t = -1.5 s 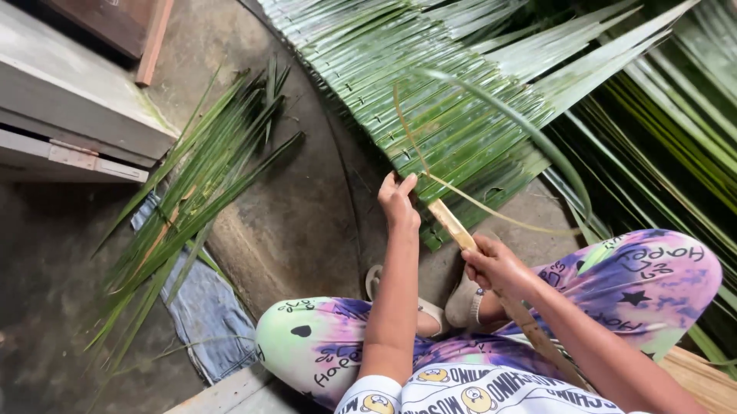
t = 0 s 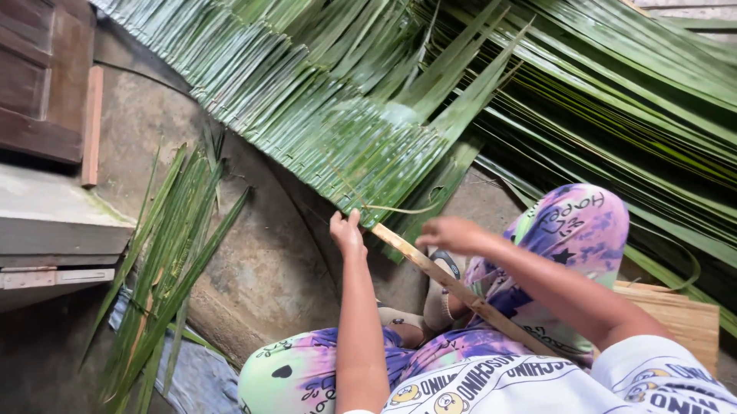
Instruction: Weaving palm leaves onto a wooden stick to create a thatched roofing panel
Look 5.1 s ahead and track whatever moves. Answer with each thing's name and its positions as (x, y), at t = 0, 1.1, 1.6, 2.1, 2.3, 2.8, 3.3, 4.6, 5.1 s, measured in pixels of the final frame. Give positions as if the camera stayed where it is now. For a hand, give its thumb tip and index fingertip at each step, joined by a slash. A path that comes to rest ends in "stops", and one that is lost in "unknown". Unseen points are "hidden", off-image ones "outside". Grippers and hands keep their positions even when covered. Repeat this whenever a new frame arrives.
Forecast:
woven palm thatch panel: (305, 103) (288, 112) stops
wooden stick: (455, 287) (424, 244) stops
long green palm leaf: hidden (584, 136) (610, 138) outside (656, 95) (568, 208) (632, 246) (376, 215) (361, 223)
left hand: (354, 207)/(337, 209) (290, 260)/(278, 249) (287, 260)/(274, 249) (276, 262)/(263, 252) (356, 257)/(345, 239) (482, 250)/(454, 211) (404, 220)/(383, 195) (364, 222)/(356, 216) (355, 226)/(354, 213)
right hand: (415, 244)/(425, 238) (579, 137)/(582, 136) (599, 138)/(610, 130) (714, 57)/(702, 53) (702, 68)/(695, 56) (620, 199)/(661, 173) (716, 229)/(702, 221) (428, 146)/(446, 146) (397, 179)/(404, 182)

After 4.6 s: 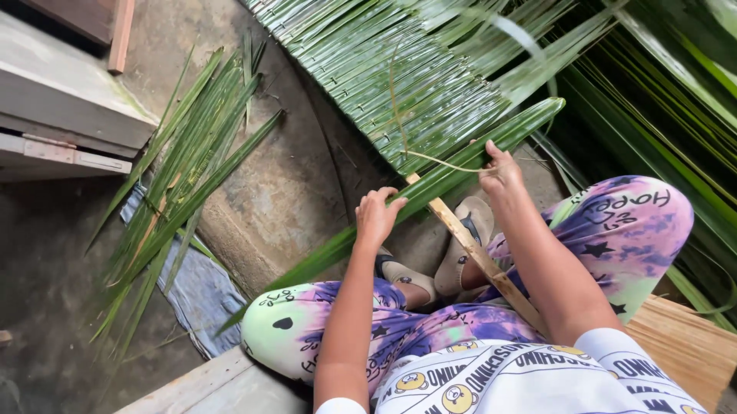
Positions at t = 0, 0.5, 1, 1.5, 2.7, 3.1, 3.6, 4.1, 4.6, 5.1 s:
long green palm leaf: (415, 195) (398, 200) (403, 198) (405, 192) (415, 184) (421, 185) (488, 132) (512, 129) (515, 166) (506, 142)
left hand: (404, 202)/(397, 193) (394, 204)/(396, 190) (396, 203)/(400, 188) (395, 201)/(397, 184) (411, 193)/(399, 205) (416, 181)/(407, 186) (420, 175)/(405, 182) (420, 188)/(416, 187) (416, 202)/(407, 194) (409, 195)/(406, 190)
right hand: (488, 137)/(506, 141) (445, 164)/(451, 169) (438, 164)/(443, 169) (421, 176)/(432, 184) (420, 180)/(432, 186) (428, 177)/(439, 187) (471, 126)/(489, 128) (463, 141)/(478, 154) (471, 166)/(485, 180) (468, 144)/(477, 158)

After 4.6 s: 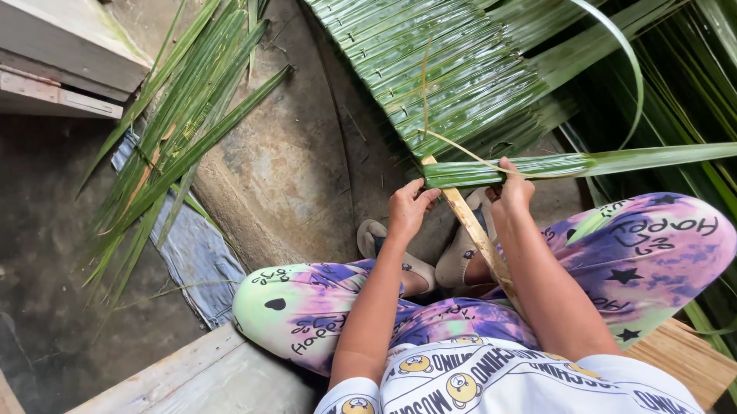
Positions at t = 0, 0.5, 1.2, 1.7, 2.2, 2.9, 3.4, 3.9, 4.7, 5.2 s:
woven palm thatch panel: (438, 63) (438, 63) (438, 63) (475, 55) (470, 55) (466, 58) (455, 67) (444, 73) (438, 77) (437, 77)
wooden stick: (478, 236) (478, 236) (478, 236) (478, 236) (467, 221) (457, 216) (461, 223) (458, 225) (463, 238) (464, 238)
thin stitching strip: (639, 98) (639, 98) (639, 98) (639, 98) (639, 98) (551, 223) (496, 203) (496, 196) (525, 206) (522, 209)
long green palm leaf: (553, 167) (548, 138) (547, 122) (538, 116) (533, 117) (535, 116) (539, 115) (531, 111) (528, 115) (528, 117)
left hand: (440, 191)/(432, 181) (434, 183)/(430, 177) (420, 155)/(421, 165) (426, 159)/(419, 168) (427, 160)/(419, 166) (429, 146)/(416, 138) (432, 203)/(434, 201) (418, 180)/(420, 175) (438, 176)/(439, 181) (423, 179)/(431, 179)
right hand: (503, 158)/(514, 175) (503, 133)/(509, 149) (497, 135)/(502, 148) (502, 125)/(504, 132) (442, 158)/(451, 169) (444, 155)/(452, 168) stops

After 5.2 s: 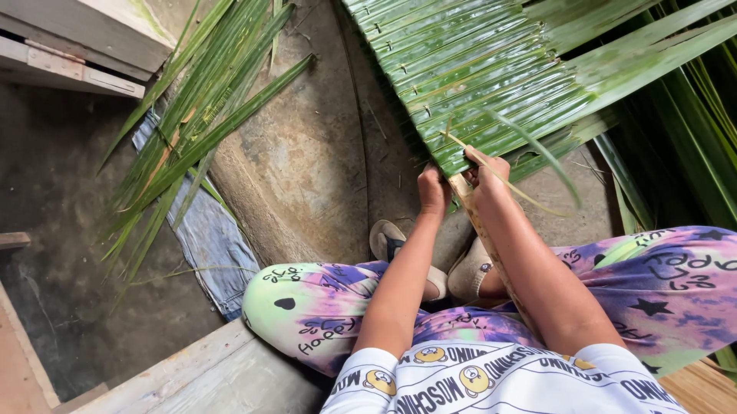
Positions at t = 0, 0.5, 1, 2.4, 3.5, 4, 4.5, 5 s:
woven palm thatch panel: (474, 63) (475, 63) (475, 65) (471, 45) (461, 46) (472, 53) (475, 44) (456, 3)
wooden stick: (484, 236) (482, 233) (483, 234) (478, 224) (488, 250) (481, 234) (466, 186) (526, 261)
thin stitching strip: (553, 210) (582, 211) (572, 221) (366, 73) (481, 71) (483, 66) (483, 181) (566, 51)
long green palm leaf: (558, 112) (559, 109) (560, 110) (586, 100) (577, 93) (582, 105) (591, 92) (613, 90)
left hand: (442, 171)/(450, 172) (446, 166)/(450, 175) (446, 164)/(450, 164) outside (490, 184)/(491, 192) (484, 141)/(493, 155) (540, 208)/(537, 221) (429, 203)/(425, 178)
right hand: (467, 145)/(477, 158) (467, 143)/(475, 155) (466, 143)/(474, 156) (464, 147)/(473, 158) (463, 141)/(471, 155) (461, 134)/(466, 148) (470, 138)/(470, 153) (641, 110)/(646, 112)

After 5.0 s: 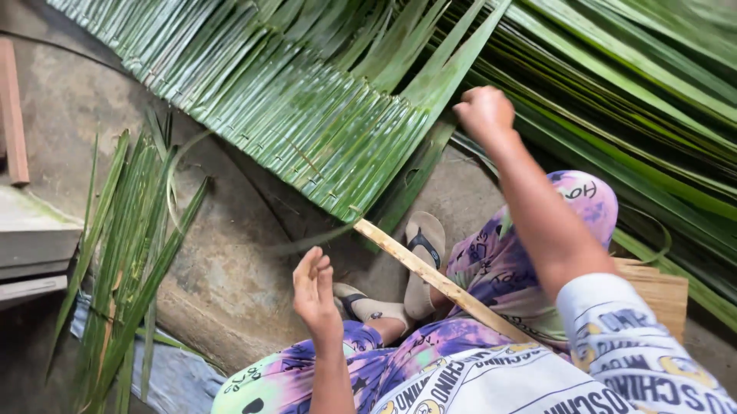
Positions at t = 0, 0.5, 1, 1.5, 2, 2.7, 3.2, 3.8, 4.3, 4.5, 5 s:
long green palm leaf: hidden (539, 91) (577, 90) hidden hidden (389, 200) (368, 211) stops
left hand: (329, 269)/(316, 249) (333, 283)/(319, 263) (341, 286)/(322, 265) (356, 276)/(333, 257) (355, 319)/(332, 316) (351, 252)/(344, 234) (359, 227)/(353, 218) (358, 224)/(352, 217) (357, 226)/(352, 216) (356, 225)/(351, 216) (362, 227)/(336, 227)
right hand: (460, 110)/(466, 109) (519, 98)/(523, 96) (569, 82)/(576, 79) unknown

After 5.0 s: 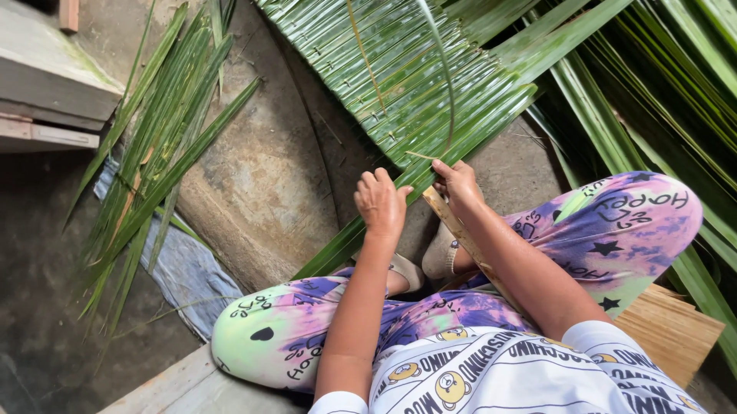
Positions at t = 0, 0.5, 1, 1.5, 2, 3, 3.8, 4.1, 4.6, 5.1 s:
long green palm leaf: (417, 176) (428, 170) (437, 156) (516, 99) (522, 92) (536, 140) (513, 95) (512, 97) (510, 98) (506, 92)
left hand: (411, 190)/(385, 181) (420, 174)/(408, 183) (429, 153)/(420, 158) (425, 156)/(414, 162) (427, 154)/(413, 161) (403, 163)/(411, 172) (403, 166)/(411, 175) (403, 163)/(409, 170) (399, 163)/(406, 173) (398, 161)/(401, 170)
right hand: (434, 161)/(437, 165) (437, 158)/(442, 162) (461, 145)/(460, 163) (561, 73)/(541, 76) (466, 104)/(486, 117) (501, 139)/(498, 147) (481, 108)/(482, 121) (472, 115)/(476, 126) (465, 117)/(470, 126) (466, 110)/(473, 118)

